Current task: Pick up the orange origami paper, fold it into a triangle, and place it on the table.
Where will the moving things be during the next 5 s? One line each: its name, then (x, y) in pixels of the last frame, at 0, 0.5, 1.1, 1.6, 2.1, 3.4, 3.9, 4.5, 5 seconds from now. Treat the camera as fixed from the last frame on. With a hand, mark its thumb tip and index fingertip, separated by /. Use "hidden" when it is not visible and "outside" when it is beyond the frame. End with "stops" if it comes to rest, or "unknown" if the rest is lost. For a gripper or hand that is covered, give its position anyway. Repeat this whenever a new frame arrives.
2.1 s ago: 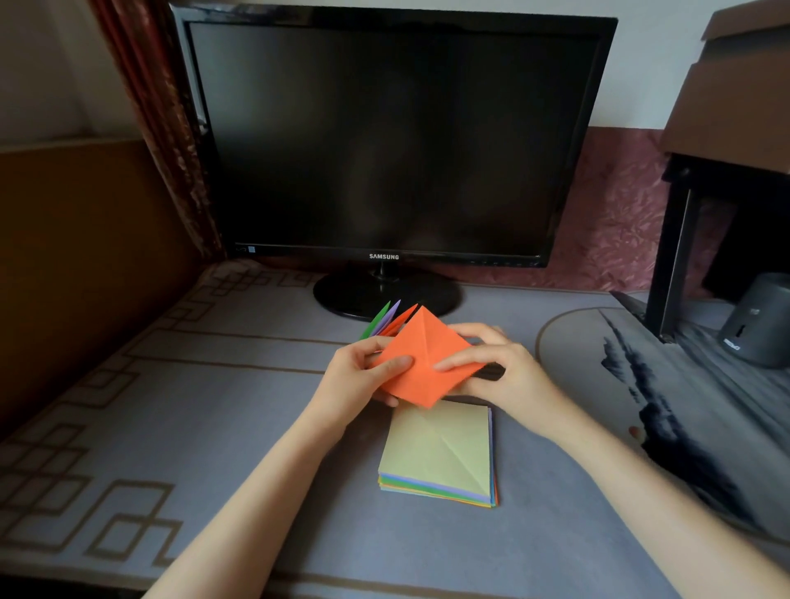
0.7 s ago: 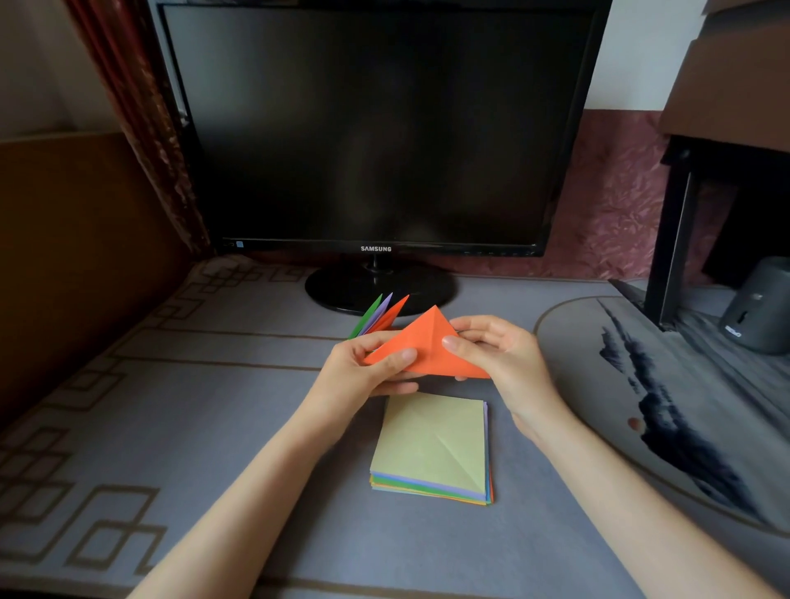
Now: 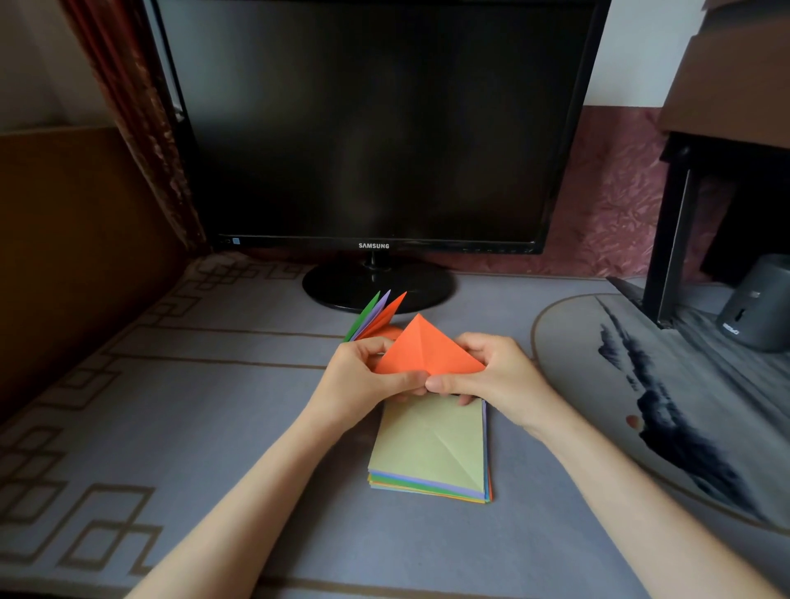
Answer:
orange origami paper: (422, 351) (426, 348) (438, 358) (444, 360) (428, 355) (432, 355) (425, 353) (433, 339) (439, 337)
left hand: (429, 380)/(415, 365) (427, 374)/(414, 362) (427, 385)/(436, 360) (408, 382)/(435, 333) (419, 380)/(415, 353) (415, 356)/(414, 350) (409, 354)/(413, 347) (425, 361)/(424, 352) (428, 364)/(425, 352)
right hand: (424, 387)/(434, 366) (443, 370)/(445, 378) (448, 373)/(443, 349) (456, 371)/(461, 366) (438, 389)/(443, 376) (447, 351)/(450, 347) (435, 380)/(428, 365) (437, 356)/(443, 342) (430, 365)/(439, 364)

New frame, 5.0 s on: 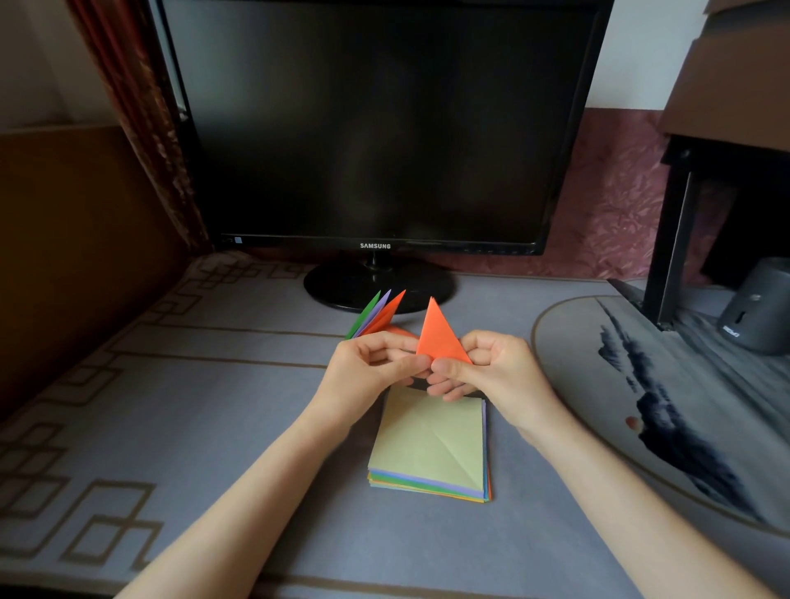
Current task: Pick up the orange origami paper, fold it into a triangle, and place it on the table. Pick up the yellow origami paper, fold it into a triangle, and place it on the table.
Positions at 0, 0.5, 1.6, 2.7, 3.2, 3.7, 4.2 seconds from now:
orange origami paper: (439, 337) (424, 346) (435, 360) (408, 327) (407, 319) (383, 326) (385, 310)
yellow origami paper: (428, 437) (428, 437) (428, 437) (426, 436) (425, 428) (425, 424) (414, 381)
left hand: (428, 364)/(425, 352) (402, 340)/(411, 334) (408, 359)/(406, 361) (423, 409)/(423, 384) (421, 405)/(414, 382) (416, 396)/(411, 376) (410, 357)/(398, 348)
right hand: (431, 365)/(439, 363) (442, 346)/(430, 339) (458, 364)/(459, 360) (453, 302)/(440, 310) (444, 339)/(401, 322) (437, 329)/(410, 333) (437, 354)/(440, 352)

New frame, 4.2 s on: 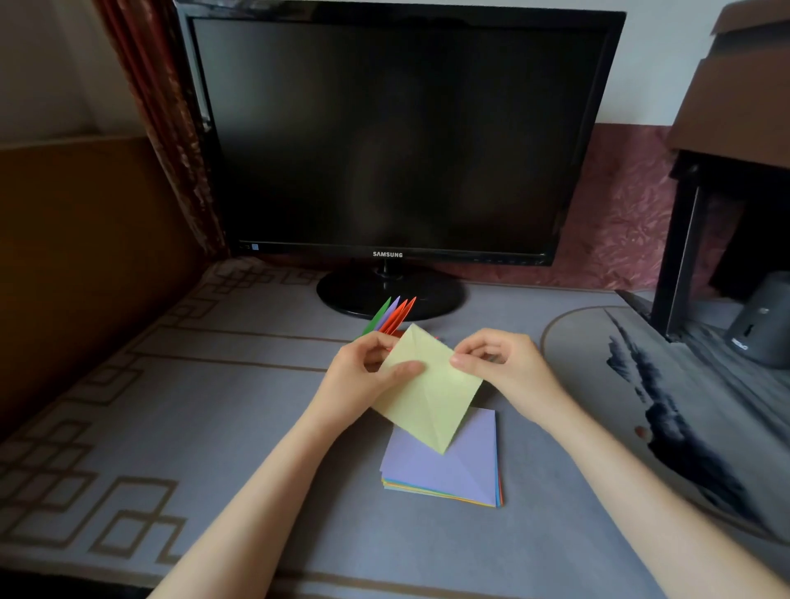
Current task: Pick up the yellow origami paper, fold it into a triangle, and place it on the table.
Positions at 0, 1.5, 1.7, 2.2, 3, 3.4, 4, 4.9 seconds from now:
yellow origami paper: (427, 387) (438, 359) (441, 363) (457, 355) (449, 356) (441, 359) (451, 339) (446, 352)
left hand: (423, 364)/(410, 355) (434, 383)/(429, 364) (436, 386)/(435, 366) (422, 359)/(430, 342) (430, 361)/(431, 358) (429, 362)/(432, 352) (442, 366)/(445, 357) (423, 352)/(433, 346)
right hand: (448, 361)/(452, 359) (445, 363)/(458, 364) (441, 376)/(454, 371) (450, 369)/(460, 365) (478, 342)/(462, 327) (451, 377)/(438, 367) (456, 353)/(469, 335) (433, 387)/(429, 363)

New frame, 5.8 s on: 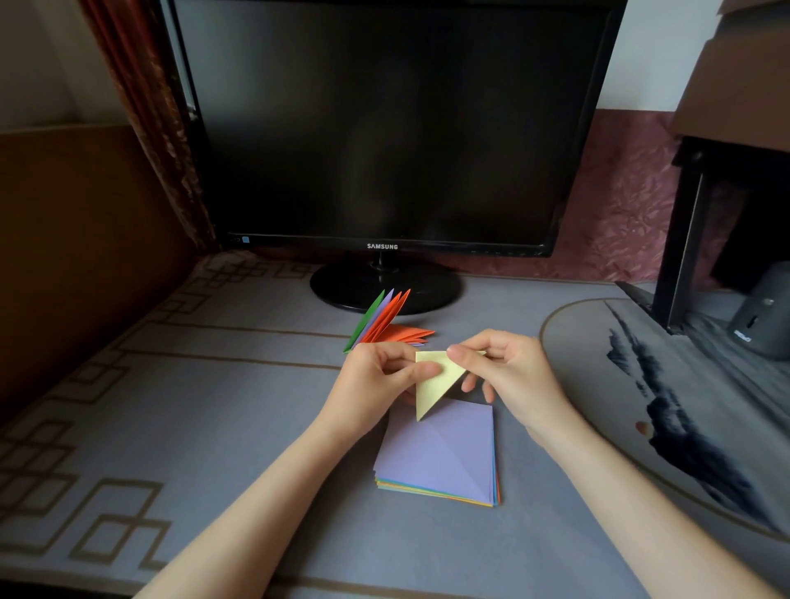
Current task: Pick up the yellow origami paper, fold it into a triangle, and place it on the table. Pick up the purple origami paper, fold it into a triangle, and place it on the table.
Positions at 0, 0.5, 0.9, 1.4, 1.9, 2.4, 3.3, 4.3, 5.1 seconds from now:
yellow origami paper: (436, 377) (432, 358) (424, 363) (440, 321) (400, 318) stops
purple origami paper: (437, 448) (437, 448) (437, 448) (437, 448) (435, 442) (429, 421) (422, 365) (435, 353) (447, 349)
left hand: (435, 367)/(426, 381) (424, 369)/(425, 363) (417, 378)/(421, 356) (433, 402)/(428, 384) (431, 411)/(425, 387) (424, 379)/(414, 366) (408, 351)/(405, 351) (433, 377)/(427, 362) (422, 372)/(425, 348)
right hand: (448, 348)/(451, 357) (462, 350)/(453, 352) (463, 352)/(462, 358) (471, 313)/(472, 315) (442, 311)/(441, 331) (434, 388)/(437, 381) (471, 387)/(418, 368) (437, 370)/(450, 366) (468, 364)/(455, 360)

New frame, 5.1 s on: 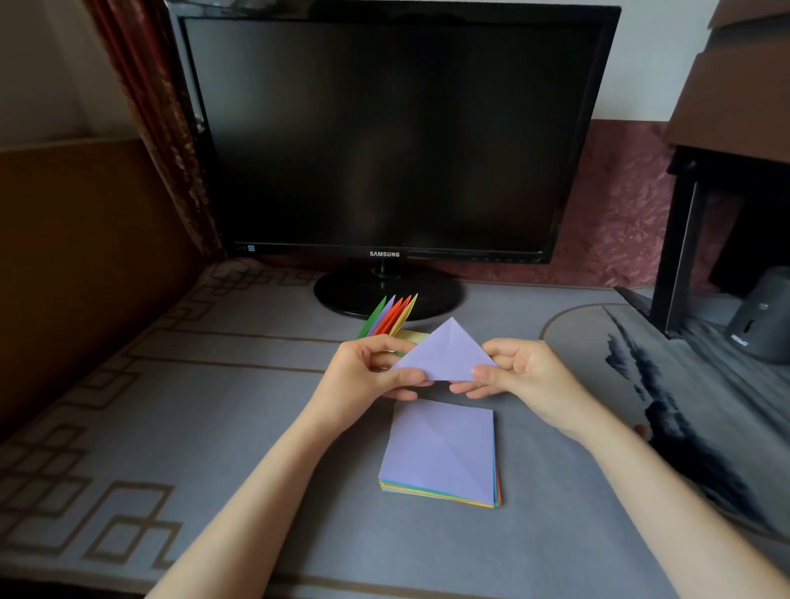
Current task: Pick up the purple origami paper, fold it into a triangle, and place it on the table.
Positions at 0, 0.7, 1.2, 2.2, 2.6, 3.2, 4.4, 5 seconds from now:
purple origami paper: (448, 354) (461, 359) (434, 358) (446, 350) (445, 348) (450, 380) (474, 341) (420, 338)
purple origami paper: (439, 450) (439, 450) (439, 450) (439, 450) (439, 450) (439, 450) (431, 440) (427, 437)
left hand: (424, 377)/(427, 353) (432, 360)/(426, 363) (422, 361)/(425, 364) (434, 368)/(434, 377) (429, 358)/(431, 366) (435, 360)/(437, 364) (407, 380)/(416, 365) (425, 412)/(422, 382)
right hand: (469, 369)/(457, 365) (467, 345)/(472, 345) (484, 360)/(457, 325) (438, 374)/(447, 371) (437, 378)/(442, 369) (452, 356)/(458, 359) (504, 342)/(498, 342) (444, 317)/(443, 333)

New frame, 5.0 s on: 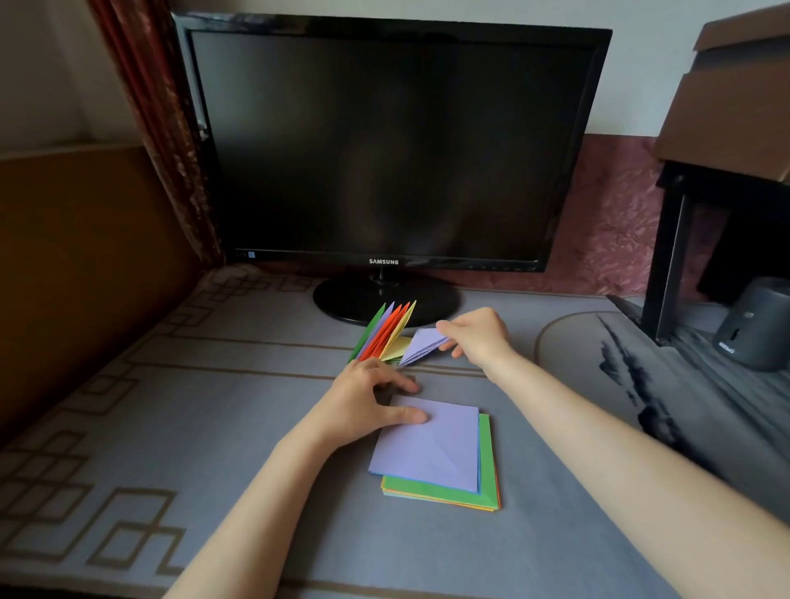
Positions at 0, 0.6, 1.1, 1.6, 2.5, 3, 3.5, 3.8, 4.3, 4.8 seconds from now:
purple origami paper: (423, 345) (422, 336) (435, 324) stops
purple origami paper: (427, 442) (429, 435) (422, 410) (427, 368) (436, 364) (433, 364) (440, 364) (446, 362) (448, 351) (432, 346)
blue origami paper: (426, 483) (432, 479) (437, 437) stops
left hand: (426, 417)/(421, 388) (426, 412)/(417, 390) (420, 375)/(404, 356) (412, 363)/(414, 355) (435, 385)/(436, 369) (434, 387)/(427, 375) (426, 383)/(430, 375) (420, 376)/(435, 369) (399, 338)/(416, 324) (425, 365)/(420, 362)
right hand: (443, 323)/(442, 339) (429, 339)/(419, 338) (436, 383)/(436, 376) (498, 376)/(448, 343) (445, 366)/(456, 353) (439, 375)/(448, 367) (453, 386)/(453, 368) (461, 384)/(456, 367) (467, 373)/(459, 358) (444, 376)/(442, 357)

